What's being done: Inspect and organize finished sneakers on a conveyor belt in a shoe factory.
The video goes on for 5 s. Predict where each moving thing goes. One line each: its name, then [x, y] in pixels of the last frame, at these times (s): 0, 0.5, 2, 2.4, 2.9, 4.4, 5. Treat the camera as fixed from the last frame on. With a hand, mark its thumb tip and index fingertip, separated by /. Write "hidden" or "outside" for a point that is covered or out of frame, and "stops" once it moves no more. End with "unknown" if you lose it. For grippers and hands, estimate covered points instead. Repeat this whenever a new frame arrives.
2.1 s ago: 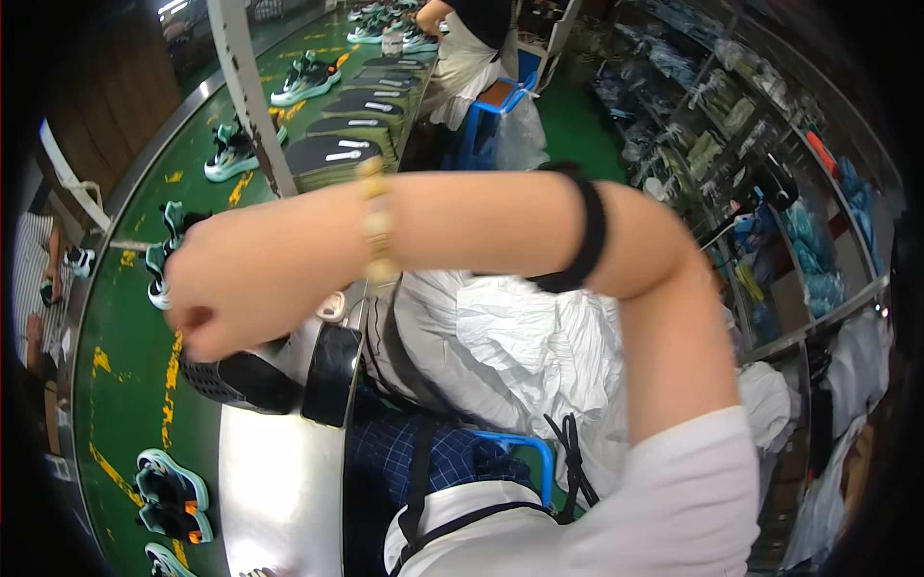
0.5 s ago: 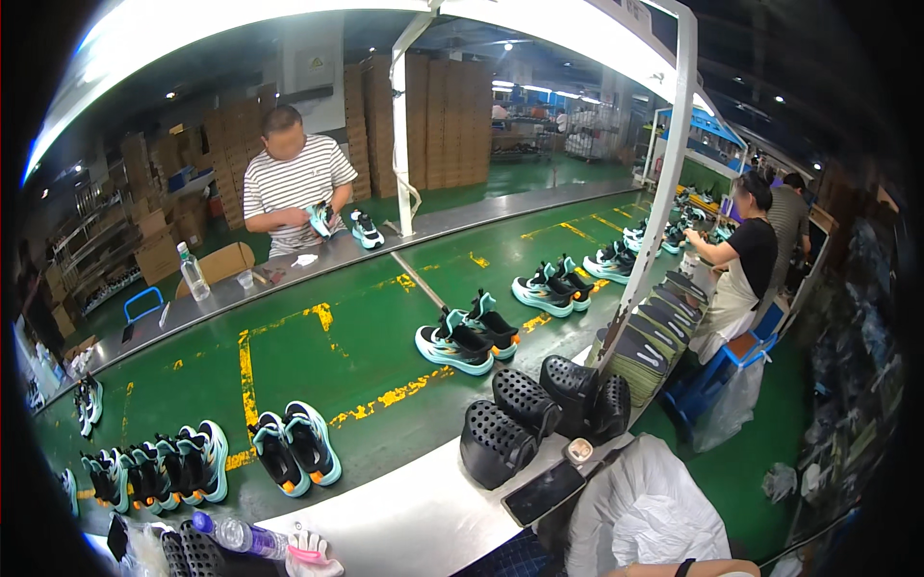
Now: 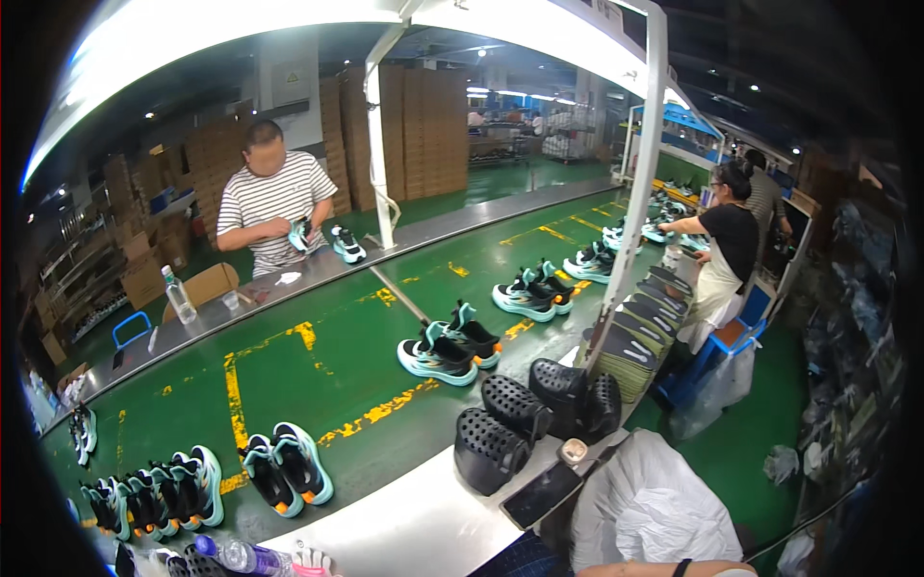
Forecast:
black and mint sneaker: [436, 358] [436, 358] [406, 391] [357, 416] [365, 429] [363, 437] [360, 423]
black and mint sneaker: [471, 340] [471, 340] [441, 372] [394, 410] stops
black perforated insole: [489, 437] [489, 437] [489, 437] [489, 437] [508, 444] [369, 439] hidden
right hand: outside outside [454, 528]/[449, 528] [446, 515]/[446, 510] [504, 445]/[526, 434] [368, 439]/[392, 430] [361, 425]/[370, 422]

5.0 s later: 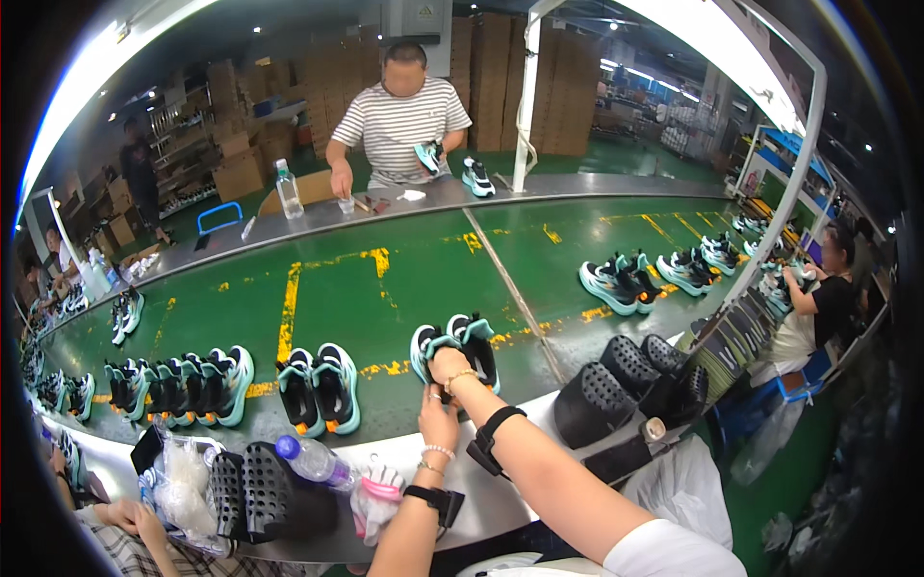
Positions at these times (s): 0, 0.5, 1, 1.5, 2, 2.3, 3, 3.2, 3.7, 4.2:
black and mint sneaker: [475, 351] [468, 349] [463, 349] [471, 349] [460, 347] [454, 345] [453, 359] stops
black perforated insole: [631, 365] [631, 365] [652, 355] [477, 350] hidden hidden hidden hidden hidden hidden
left hand: [454, 401]/[437, 384] [488, 379]/[472, 366] [476, 391]/[462, 369] [484, 383]/[469, 369] [482, 381]/[467, 370] [474, 388]/[460, 377] unknown
right hand: [432, 356]/[440, 355] [644, 374]/[652, 355] [648, 384]/[670, 362] [478, 365]/[498, 351] [466, 359]/[478, 348] [457, 354]/[459, 351] [530, 449]/[524, 448] [536, 457]/[530, 458] [544, 452]/[537, 455] [552, 449]/[545, 454]

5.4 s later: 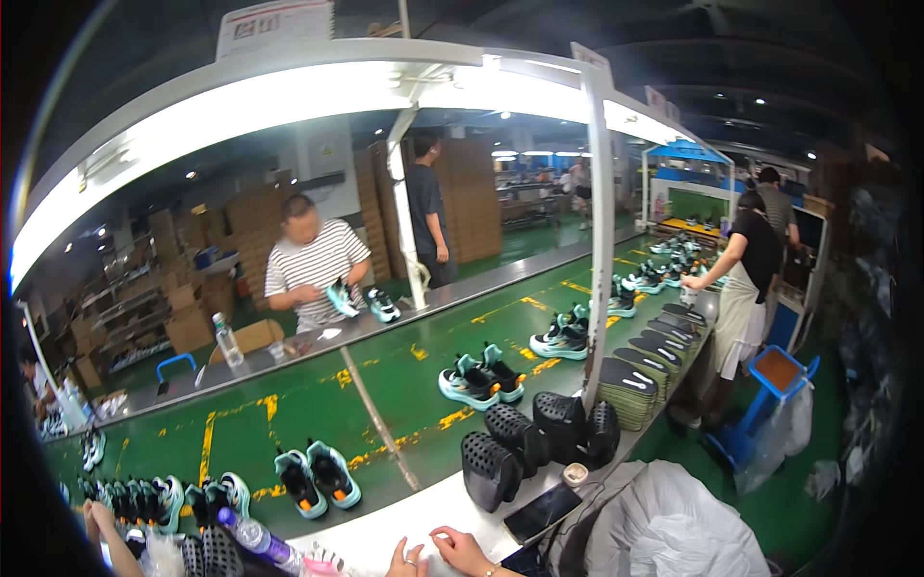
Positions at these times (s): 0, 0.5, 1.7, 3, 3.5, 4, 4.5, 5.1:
left hand: [423, 564]/[418, 551] [429, 550]/[423, 533] [442, 536]/[428, 523] [448, 546]/[441, 531] [353, 546]/[375, 521] outside unknown
right hand: [440, 538]/[434, 535] [429, 540]/[426, 539] [439, 514]/[439, 522] [436, 528]/[435, 527] [439, 526]/[436, 526] stops

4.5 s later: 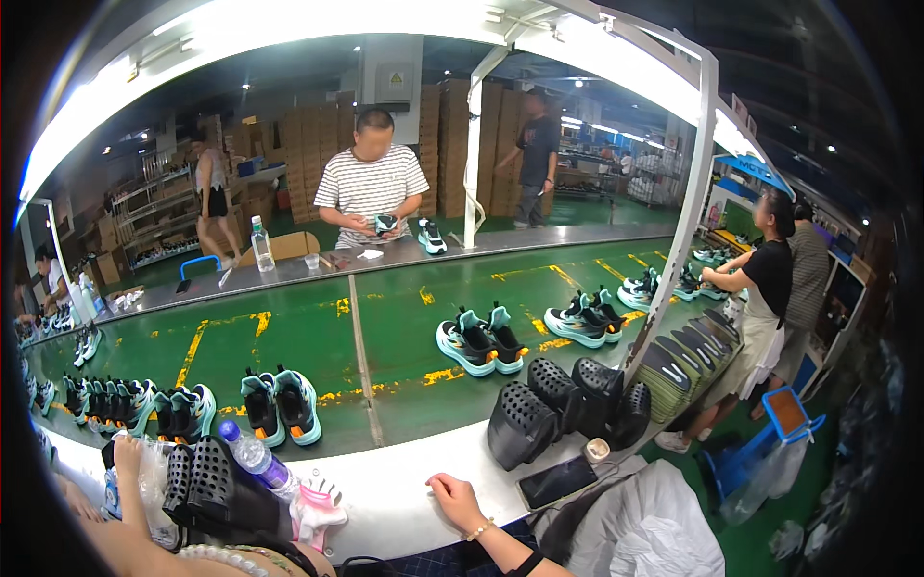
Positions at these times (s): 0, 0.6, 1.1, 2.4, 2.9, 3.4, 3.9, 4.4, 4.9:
black and mint sneaker: [466, 346] [466, 346] [466, 346] [466, 346] [466, 346] [432, 347] [423, 388] stops
black and mint sneaker: [500, 340] [500, 340] [500, 340] [500, 340] [500, 340] [470, 348] [462, 369] stops
black perforated insole: [525, 411] [525, 411] [525, 411] [525, 411] [525, 411] [525, 411] [525, 411] [547, 402] [525, 373]
right hand: [431, 482]/[427, 484] [434, 481]/[430, 482] [428, 494]/[429, 490] [441, 475]/[437, 477] [451, 485]/[450, 481] [446, 500]/[443, 497] [457, 493]/[453, 493] [558, 403]/[574, 393] [524, 383]/[555, 383]

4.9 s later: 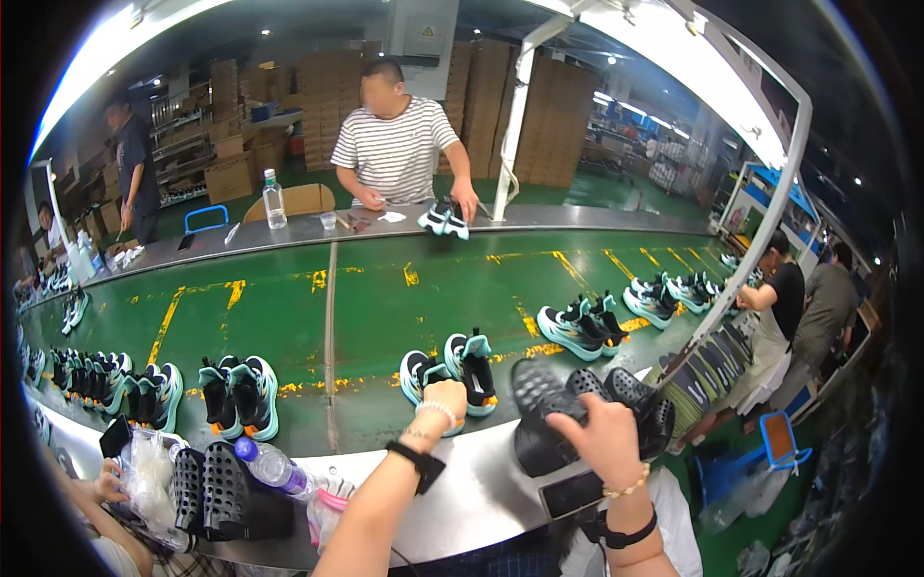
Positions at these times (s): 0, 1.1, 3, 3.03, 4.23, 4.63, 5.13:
black and mint sneaker: [426, 385] [426, 392] [475, 381] [475, 381] [414, 375] stops
black and mint sneaker: [472, 371] [472, 371] [472, 371] [472, 371] [472, 371] [452, 371] [462, 373]
black perforated insole: [546, 394] [429, 391] hidden hidden hidden hidden hidden
black perforated insole: [588, 387] [588, 387] [588, 387] [588, 387] [628, 374] [632, 377] [594, 370]
left hand: [455, 401]/[451, 404] [434, 388]/[412, 364] [559, 412]/[552, 398] [560, 413]/[553, 399] [447, 402]/[436, 390] [455, 372]/[451, 372] [478, 402]/[471, 405]
right hand: [548, 417]/[581, 415] [536, 372]/[474, 371] [658, 448]/[586, 423] [658, 445]/[586, 422] [632, 393]/[644, 372] [631, 403]/[649, 378] [600, 391]/[610, 365]

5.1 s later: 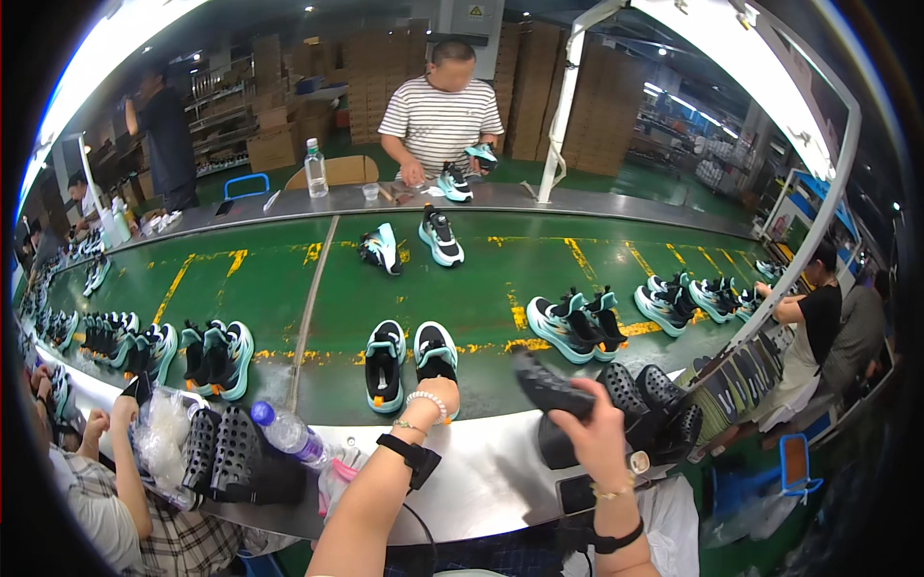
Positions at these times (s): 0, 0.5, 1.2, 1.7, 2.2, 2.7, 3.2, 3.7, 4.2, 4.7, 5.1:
black and mint sneaker: [384, 365] [384, 365] [384, 365] [384, 365] [377, 360] [462, 359] [463, 360] [464, 356] [390, 350] stops
black and mint sneaker: [436, 362] [421, 367] [420, 357] [433, 362] [499, 370] [499, 370] [499, 370] [495, 364] [435, 338] stops
black and mint sneaker: [560, 329] [560, 329] [560, 329] [560, 329] [560, 329] [560, 329] [560, 329] [560, 329] [559, 327] [515, 346] [506, 367]
black perforated insole: [550, 387] [443, 372] hidden hidden hidden hidden hidden hidden hidden hidden hidden
black perforated insole: [561, 424] [561, 424] [561, 424] [561, 424] [561, 424] [561, 424] [561, 424] [665, 402] [667, 406] [674, 412] [621, 377]
left hand: [446, 395]/[441, 397] [425, 408]/[425, 392] [428, 412]/[419, 398] [424, 390]/[423, 374] [385, 390]/[380, 386] [461, 369]/[456, 363] [452, 367]/[450, 356] [477, 399]/[465, 386] [563, 359]/[564, 335] [560, 370]/[541, 362] [510, 349]/[495, 329]
right hand: [554, 413]/[575, 383] [453, 378]/[475, 366] [421, 360]/[420, 362] [511, 440]/[504, 434] [550, 477]/[543, 477] [530, 476]/[524, 470] [524, 492]/[518, 484] [627, 420]/[646, 417] [609, 428]/[633, 432] [619, 432]/[637, 432] [588, 397]/[610, 399]

